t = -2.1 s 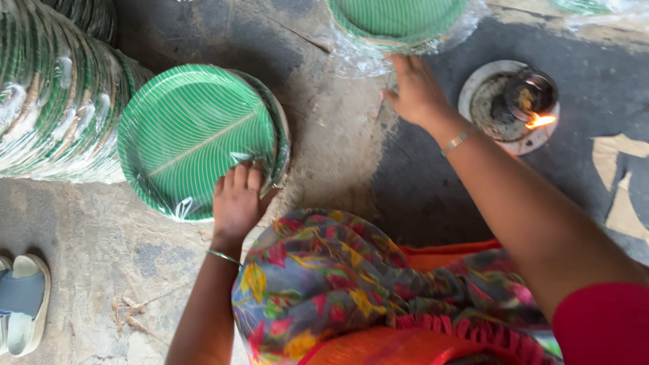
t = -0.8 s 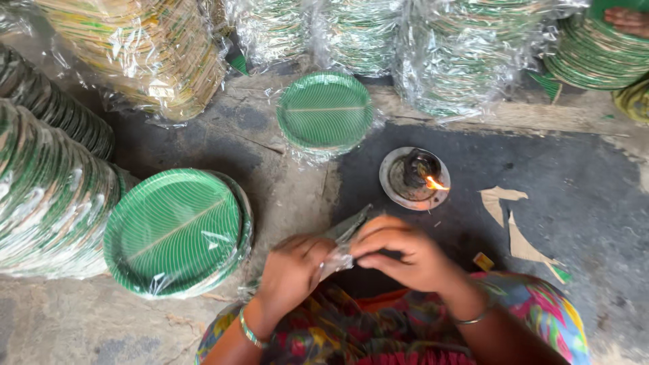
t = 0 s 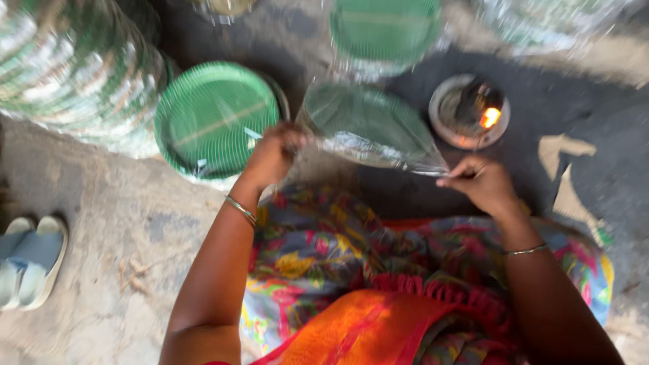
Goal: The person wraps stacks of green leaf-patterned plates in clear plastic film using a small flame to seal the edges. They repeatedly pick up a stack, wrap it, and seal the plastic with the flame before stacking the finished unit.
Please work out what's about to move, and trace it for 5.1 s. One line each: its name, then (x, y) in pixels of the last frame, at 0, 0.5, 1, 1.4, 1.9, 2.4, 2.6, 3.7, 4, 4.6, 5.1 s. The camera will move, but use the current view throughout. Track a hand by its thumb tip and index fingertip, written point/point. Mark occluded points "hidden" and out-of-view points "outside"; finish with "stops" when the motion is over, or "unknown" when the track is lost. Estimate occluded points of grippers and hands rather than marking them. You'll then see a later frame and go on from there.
stack of green leaf-patterned plates in clear plastic: (367, 127) (365, 150) (387, 138) (453, 100) (413, 165) (429, 174) (419, 162) (435, 185) (437, 176) (419, 168) (398, 135)
left hand: (297, 146)/(300, 145) (330, 177)/(303, 168) (331, 167)/(326, 165) (342, 40)/(349, 47) (376, 99)/(373, 102) (406, 109)/(399, 110) (392, 98)/(389, 96) (398, 121)/(402, 129) (381, 131)/(366, 127) (375, 153)/(351, 144) (383, 178)/(376, 142)
right hand: (443, 182)/(452, 179) (391, 189)/(413, 185) (461, 180)/(459, 168) (474, 123)/(464, 127) (464, 134)/(468, 128) (483, 136)/(494, 133) (474, 138)/(484, 128) (420, 155)/(424, 148) (490, 133)/(490, 129) (480, 144)/(482, 143) (467, 139)/(463, 137)

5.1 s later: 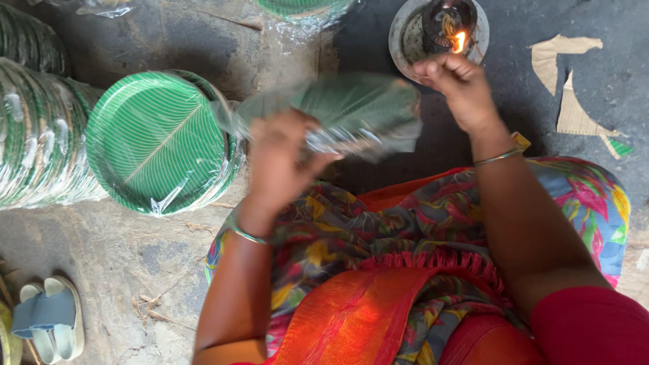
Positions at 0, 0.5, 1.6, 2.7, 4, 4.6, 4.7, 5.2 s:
stack of green leaf-patterned plates in clear plastic: (330, 115) (326, 108) (337, 90) (374, 130) (395, 150) (391, 103) (386, 103) (184, 100)
left hand: (337, 160)/(314, 124) (288, 160)/(257, 119) (292, 148)/(285, 147) (299, 101)/(298, 99) (347, 73)/(346, 76) (331, 103)/(316, 88) (323, 104)/(302, 77) (158, 167)/(98, 168)
right hand: (428, 78)/(423, 75) (381, 128)/(387, 120) (406, 135)/(413, 129) (428, 70)/(430, 70) (407, 90)/(407, 85) (465, 64)/(467, 56) (459, 75)/(458, 65) (248, 122)/(234, 113)

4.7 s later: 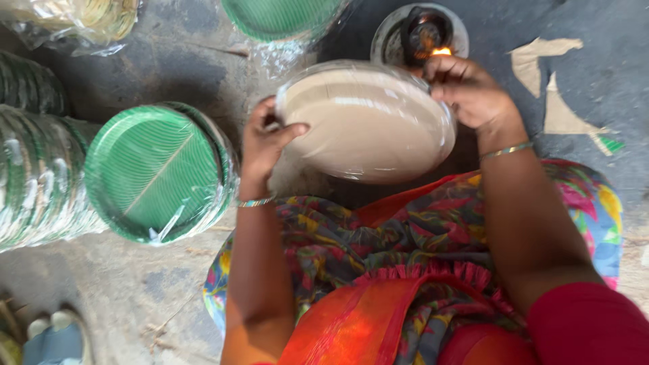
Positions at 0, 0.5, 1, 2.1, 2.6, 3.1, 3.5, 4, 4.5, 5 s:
stack of green leaf-patterned plates in clear plastic: (365, 122) (185, 124) (119, 176) (135, 159) stops
stack of green leaf-patterned plates in clear plastic: (284, 15) (284, 15) (284, 15) (281, 93) (277, 106) (255, 144) (292, 110) (334, 124) (314, 111) (318, 12)
left hand: (305, 126)/(283, 102) (146, 201)/(85, 207) (71, 246)/(67, 259) (251, 94)/(239, 69) (127, 103)/(120, 79) (77, 123)/(71, 111) (211, 171)/(218, 164) (308, 169)/(272, 167) (258, 169)/(262, 165) (175, 99)/(176, 96)
right hand: (433, 90)/(432, 81) (230, 151)/(215, 144) (204, 166)/(177, 154) (259, 108)/(235, 92) (315, 120)/(320, 116) (341, 124)/(343, 106) (390, 110)/(394, 112) (373, 150)/(388, 139) (379, 114)/(377, 116) (355, 62)/(349, 69)

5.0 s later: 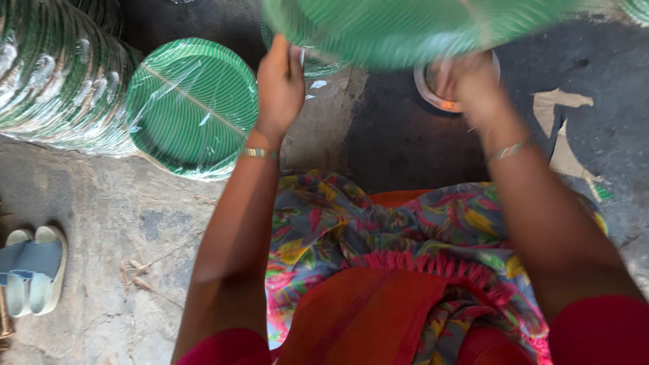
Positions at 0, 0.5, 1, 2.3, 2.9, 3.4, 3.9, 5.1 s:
stack of green leaf-patterned plates in clear plastic: (416, 22) (394, 136) (422, 142) (429, 147) (395, 131) (370, 101) (372, 114) (417, 141)
left hand: (296, 49)/(296, 48) (349, 77)/(345, 77) (388, 73)/(384, 74) (375, 150)/(362, 144) (353, 117)/(335, 114) (351, 155)/(340, 124) (323, 170)/(320, 163) (362, 99)/(358, 106)
right hand: (442, 73)/(434, 77) (450, 100)/(455, 100) (482, 98)/(492, 95) (495, 102)/(496, 101) (469, 105)/(469, 102) (448, 109)/(446, 104) (428, 165)/(433, 168) (474, 102)/(476, 95)

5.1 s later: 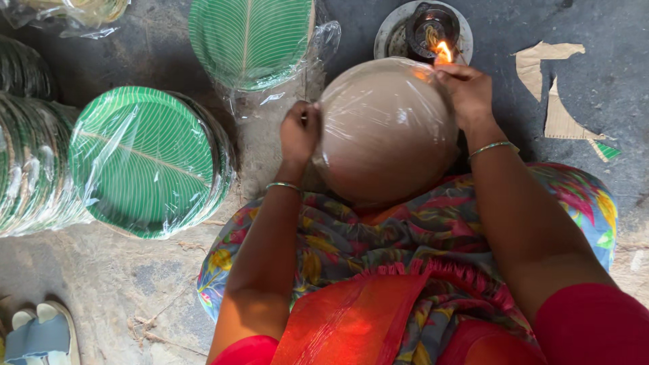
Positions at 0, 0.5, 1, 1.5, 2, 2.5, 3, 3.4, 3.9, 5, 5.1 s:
stack of green leaf-patterned plates in clear plastic: (385, 132) (362, 141) (372, 163) (393, 129) (295, 123) (119, 151) (112, 151) stops
stack of green leaf-patterned plates in clear plastic: (251, 35) (251, 35) (251, 35) (251, 35) (251, 35) (251, 35) (251, 35) (249, 24) hidden (354, 246) (349, 247)
left hand: (313, 106)/(312, 113) (284, 94)/(285, 100) (344, 90)/(340, 88) (337, 130)/(317, 126) (264, 161)/(212, 118) (104, 218)/(74, 226) (257, 143)/(237, 115) (223, 75)/(209, 53) unknown
right hand: (437, 75)/(438, 67) (419, 103)/(416, 86) (384, 108)/(383, 101) (447, 70)/(449, 68) (340, 150)/(337, 112) (171, 182)/(147, 181) (312, 62)/(306, 26) (347, 55)/(349, 11) (362, 71)/(354, 37) (311, 118)/(275, 129) (321, 106)/(295, 100)

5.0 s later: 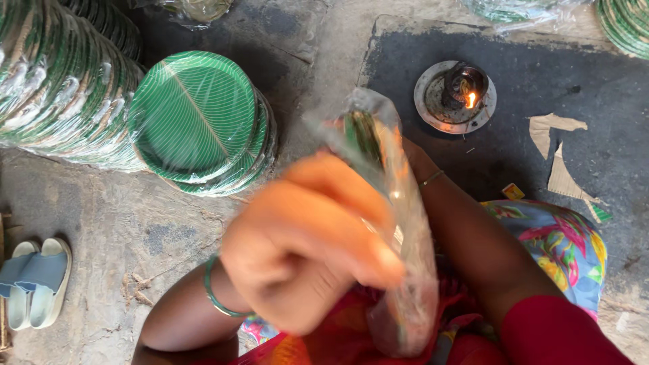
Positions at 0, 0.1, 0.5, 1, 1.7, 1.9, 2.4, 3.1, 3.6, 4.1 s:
stack of green leaf-patterned plates in clear plastic: (390, 218) (383, 222) (341, 96) (361, 111) (377, 109) (379, 118) (405, 52) (414, 165) (397, 161) (387, 171)
left hand: (351, 240)/(360, 245) (296, 180)/(294, 177) (226, 67)/(228, 52) (309, 178)/(293, 170) (334, 142)/(338, 142) (320, 151)/(320, 147) (328, 69)/(330, 65) (389, 103)/(386, 103) (360, 99)/(362, 95) (349, 114)/(350, 116)
right hand: (373, 117)/(336, 123) (381, 113)/(358, 106) (452, 55)/(466, 51) (424, 171)/(434, 165) (431, 137)/(427, 141) (463, 143)/(459, 127) (454, 103)/(443, 109) (468, 130)/(469, 125) (452, 133)/(455, 122) (378, 122)/(376, 116)

